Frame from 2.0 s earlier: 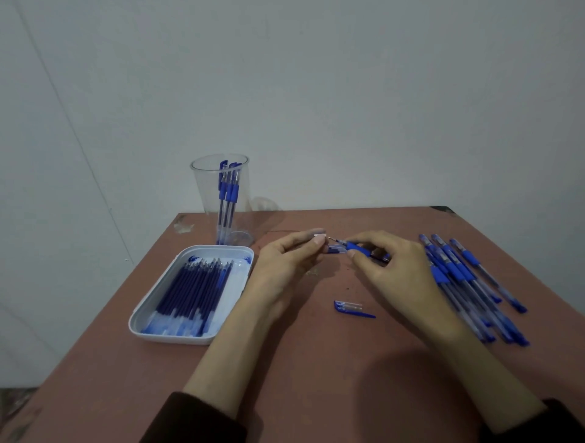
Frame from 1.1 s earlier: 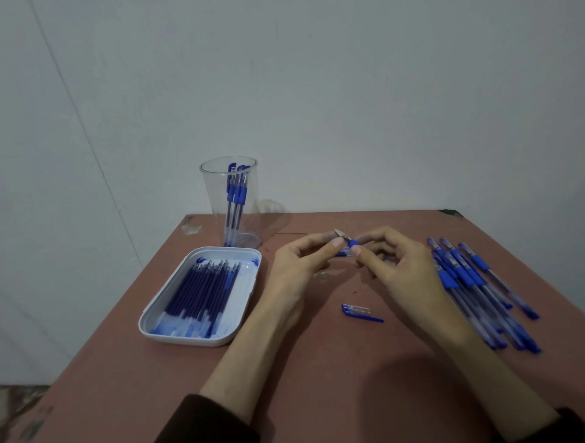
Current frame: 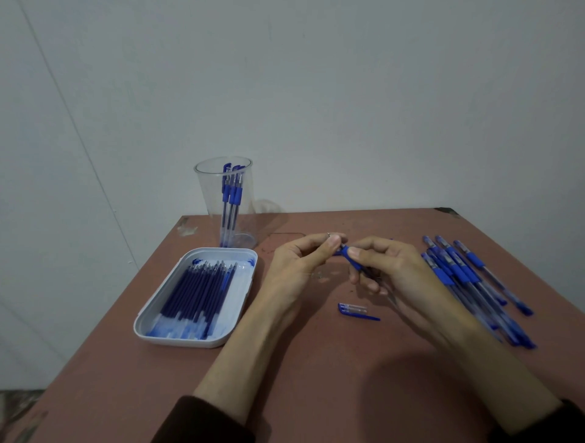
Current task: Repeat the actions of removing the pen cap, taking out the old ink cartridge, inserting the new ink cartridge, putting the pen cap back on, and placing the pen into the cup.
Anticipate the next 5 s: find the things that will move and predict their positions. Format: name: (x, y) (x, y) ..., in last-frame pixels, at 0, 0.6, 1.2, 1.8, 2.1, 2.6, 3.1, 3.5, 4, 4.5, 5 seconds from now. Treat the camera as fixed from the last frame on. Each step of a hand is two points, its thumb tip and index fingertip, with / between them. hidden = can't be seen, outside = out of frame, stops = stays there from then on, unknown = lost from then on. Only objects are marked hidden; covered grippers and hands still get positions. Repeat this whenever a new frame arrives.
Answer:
blue gel pen: (364, 269) (384, 254) (368, 262) (364, 264) (359, 258) (194, 88) (240, 179) (241, 202) hidden hidden hidden
clear pen cap with blue clip: (356, 311) (327, 262) (327, 261) (328, 262) (326, 250) (155, 50) (238, 151) hidden hidden hidden hidden
silver pen tip cone: (337, 243) (349, 240) hidden hidden hidden hidden hidden hidden hidden hidden hidden
blue gel pen: (492, 277) (492, 277) (492, 277) (492, 277) (492, 277) (492, 277) (492, 277) (492, 277) (492, 277) (498, 274) (368, 254)
clear pen cap with blue clip: hidden hidden hidden hidden hidden hidden hidden hidden hidden (470, 248) (333, 243)
left hand: (339, 242)/(347, 243) (336, 264)/(335, 256) (341, 266)/(341, 254) (343, 269)/(344, 256) (340, 259)/(338, 239) (171, 67)/(161, 38) (242, 157)/(236, 144) (228, 158)/(242, 155) (326, 262)/(337, 250) (316, 264)/(329, 255) (296, 253)/(308, 240)
right hand: (345, 251)/(343, 257) (362, 250)/(360, 242) (352, 264)/(345, 259) (350, 262)/(342, 261) (348, 255)/(341, 241) (340, 258)/(338, 241) (338, 262)/(335, 246) (342, 262)/(335, 247) (420, 242)/(408, 237) (482, 257)/(498, 264) (347, 250)/(338, 244)

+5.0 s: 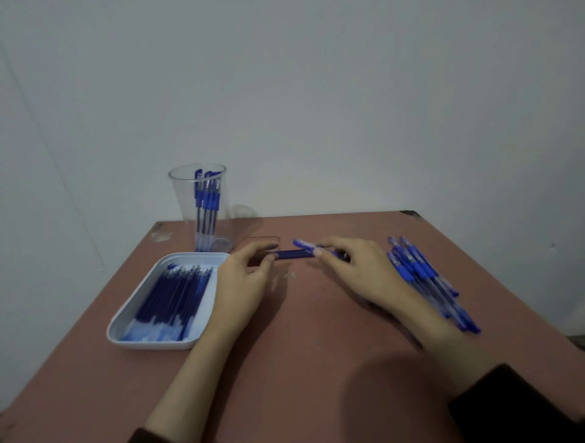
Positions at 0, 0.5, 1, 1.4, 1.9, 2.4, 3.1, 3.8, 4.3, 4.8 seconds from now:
blue gel pen: (335, 254) (326, 270) (342, 260) (346, 249) (317, 275) (319, 257) (337, 255) (336, 259) (333, 259) (329, 264)
clear pen cap with blue clip: (304, 245) (294, 265) (296, 262) (321, 309) stops
silver pen tip cone: hidden hidden (319, 252) (318, 225) (287, 242) (300, 234) (290, 268) (302, 291) stops
blue ink cartridge: hidden hidden hidden hidden hidden hidden (311, 238) (307, 243) (299, 253) (295, 265)
left hand: (270, 255)/(281, 242) (288, 258)/(297, 252) (289, 259)/(295, 251) (316, 291)/(318, 284) (291, 245)/(300, 243) (290, 247)/(288, 227) (294, 268)/(294, 251) (304, 286)/(304, 263) (286, 252)/(285, 242) (288, 260)/(290, 251)
right hand: (317, 251)/(309, 246) (297, 264)/(294, 255) (314, 263)/(317, 238) (328, 245)/(323, 236) (301, 256)/(288, 265) (306, 252)/(301, 246) (318, 252)/(317, 247) (319, 257)/(315, 250) (319, 263)/(311, 254) (320, 269)/(311, 261)

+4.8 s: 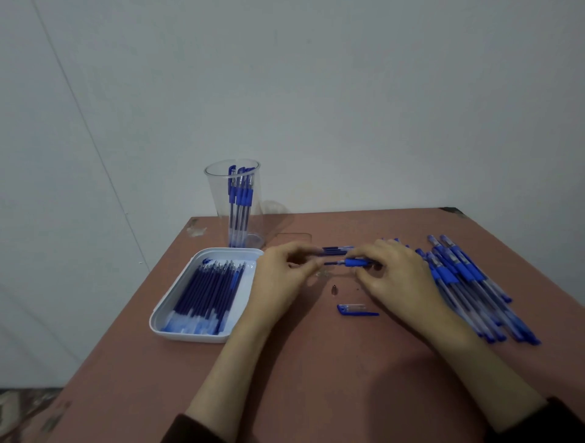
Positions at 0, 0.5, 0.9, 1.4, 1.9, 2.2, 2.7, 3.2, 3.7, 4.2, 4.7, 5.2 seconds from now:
blue gel pen: (366, 263) (387, 251) (377, 258) (372, 260) (367, 264) (367, 262) (366, 264) (365, 263) (391, 262) (369, 260) stops
silver pen tip cone: (335, 290) (335, 290) (335, 290) (335, 290) (335, 290) (335, 290) (335, 290) (335, 290) (338, 290) (323, 245) stops
blue ink cartridge: (331, 263) (315, 234) (328, 242) (323, 247) stops
blue ink cartridge: hidden hidden hidden hidden (239, 286) (248, 251) (295, 237) (313, 240) (367, 216) (336, 252) (338, 249) (337, 247)
left hand: (321, 258)/(324, 248) (290, 238)/(294, 231) (302, 243)/(306, 240) (283, 235)/(290, 232) (242, 280)/(227, 284) (242, 233)/(246, 244) (291, 232)/(290, 222) (317, 240)/(317, 230) (340, 285)/(345, 280) (327, 249)/(330, 241) (322, 246)/(325, 238) (325, 247)/(329, 236)
right hand: (355, 268)/(345, 260) (382, 257)/(374, 247) (366, 260)/(359, 249) (362, 261)/(353, 251) (354, 268)/(348, 259) (356, 265)/(349, 255) (355, 265)/(345, 259) (346, 262)/(342, 255) (371, 233)/(362, 229) (350, 260)/(345, 253) (354, 259)/(348, 251) (351, 257)/(346, 245)

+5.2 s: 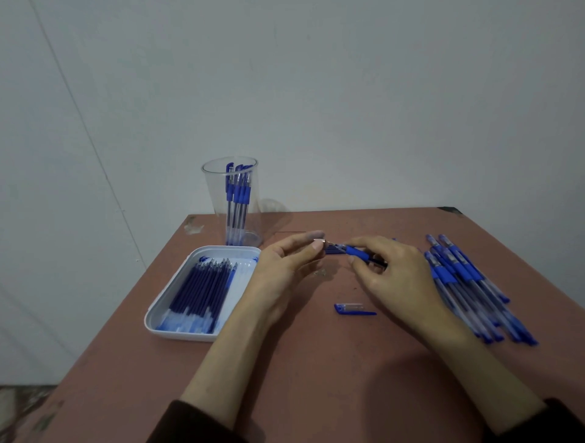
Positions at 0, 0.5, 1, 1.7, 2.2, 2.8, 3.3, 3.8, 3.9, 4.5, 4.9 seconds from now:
blue gel pen: (369, 258) (365, 262) (358, 263) (356, 264) (363, 274) (364, 281) (389, 261) (371, 257) (367, 260) (356, 265) (287, 219)
clear pen cap with blue clip: (352, 309) (352, 309) (352, 309) (352, 309) (352, 309) (352, 309) (355, 309) (317, 256) (322, 260) (321, 263) (250, 196)
silver pen tip cone: (320, 240) (330, 247) (327, 237) (328, 238) (331, 234) (328, 238) (360, 216) (337, 254) hidden hidden hidden
left hand: (323, 246)/(327, 235) (334, 248)/(326, 226) (332, 241)/(333, 238) (335, 244)/(344, 241) (334, 236)/(342, 235) (335, 243)/(346, 244) (361, 313)/(360, 296) (324, 262)/(323, 251) (329, 266)/(330, 256) (332, 268)/(332, 259) (262, 200)/(252, 186)
right hand: (349, 256)/(344, 244) (343, 257)/(341, 253) (342, 250)/(330, 251) (340, 251)/(331, 253) (342, 247)/(331, 253) (341, 253)/(325, 263) (370, 234)/(358, 228) (361, 260)/(348, 251) (356, 263)/(344, 255) (344, 265)/(334, 259) (332, 264)/(323, 234)

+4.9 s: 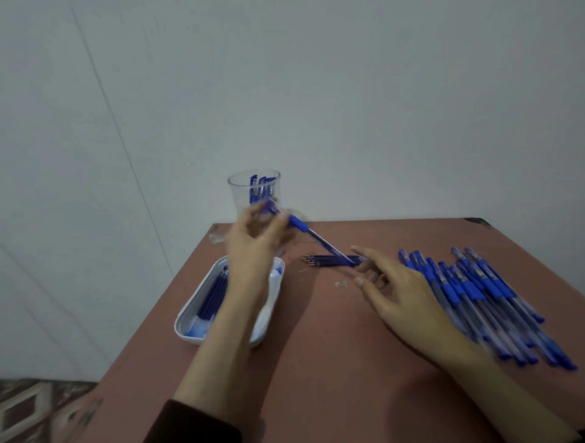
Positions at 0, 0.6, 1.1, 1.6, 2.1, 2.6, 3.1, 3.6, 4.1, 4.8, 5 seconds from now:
blue gel pen: (310, 232) (255, 196) (264, 216) hidden hidden hidden hidden hidden hidden hidden hidden
clear pen cap with blue clip: (274, 209) (254, 160) hidden hidden hidden hidden hidden hidden hidden hidden hidden
blue gel pen: (505, 285) (505, 285) (505, 285) (505, 285) (516, 280) (387, 260) (385, 283) (387, 284) (412, 265) (380, 295) (366, 281)
clear pen cap with blue clip: hidden hidden hidden (478, 257) (479, 257) (354, 246) (350, 274) (350, 274) (360, 287) (375, 331) (375, 331)
silver pen tip cone: hidden hidden hidden hidden hidden hidden hidden hidden (382, 245) (343, 259) (340, 259)
left hand: (286, 214)/(276, 200) (251, 168)/(255, 153) (267, 166)/(275, 160) (355, 289)/(365, 280) (349, 285)/(361, 276) (322, 257)/(327, 241) (328, 258)/(336, 246) (349, 272)/(353, 259) (351, 279)/(353, 274) (348, 260)/(363, 259) (346, 257)/(353, 254)
right hand: (354, 277)/(346, 247) (360, 282)/(350, 251) (365, 279)/(355, 250) (518, 267)/(516, 273) (508, 272)/(532, 280) (375, 259)/(366, 250) (350, 278)/(347, 264) (350, 278)/(345, 262) (395, 262)/(393, 245) (356, 269)/(342, 279) (348, 273)/(342, 265)

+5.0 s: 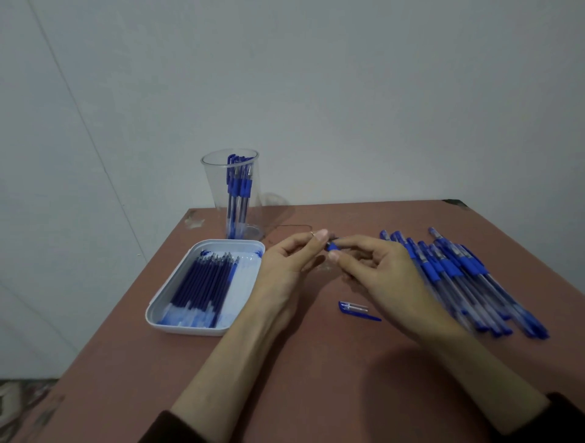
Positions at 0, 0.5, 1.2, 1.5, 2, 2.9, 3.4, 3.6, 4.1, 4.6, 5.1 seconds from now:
blue gel pen: (348, 259) (351, 258) (359, 258) (359, 261) (361, 261) (383, 246) (373, 251) (372, 251) (388, 246) (382, 251) (375, 253)
silver pen tip cone: (321, 237) (320, 241) (322, 242) (319, 245) (306, 239) (336, 288) stops
blue ink cartridge: hidden hidden hidden hidden (322, 246) (354, 225) (333, 250) (329, 252) (321, 218) (327, 236) (317, 234)
left hand: (327, 235)/(334, 233) (327, 238)/(328, 234) (327, 236)/(325, 238) (326, 231)/(323, 244) (315, 231)/(310, 227) (337, 293)/(350, 254) (322, 250)/(327, 244) (331, 257)/(338, 241) (296, 214)/(298, 214) (298, 233)/(306, 232) (274, 226)/(279, 224)
right hand: (330, 252)/(324, 245) (329, 257)/(325, 248) (333, 256)/(332, 243) (331, 259)/(329, 247) (332, 259)/(332, 250) (361, 237)/(362, 232) (352, 251)/(347, 242) (353, 252)/(348, 244) (372, 247)/(364, 237) (366, 249)/(358, 238) (358, 254)/(352, 245)

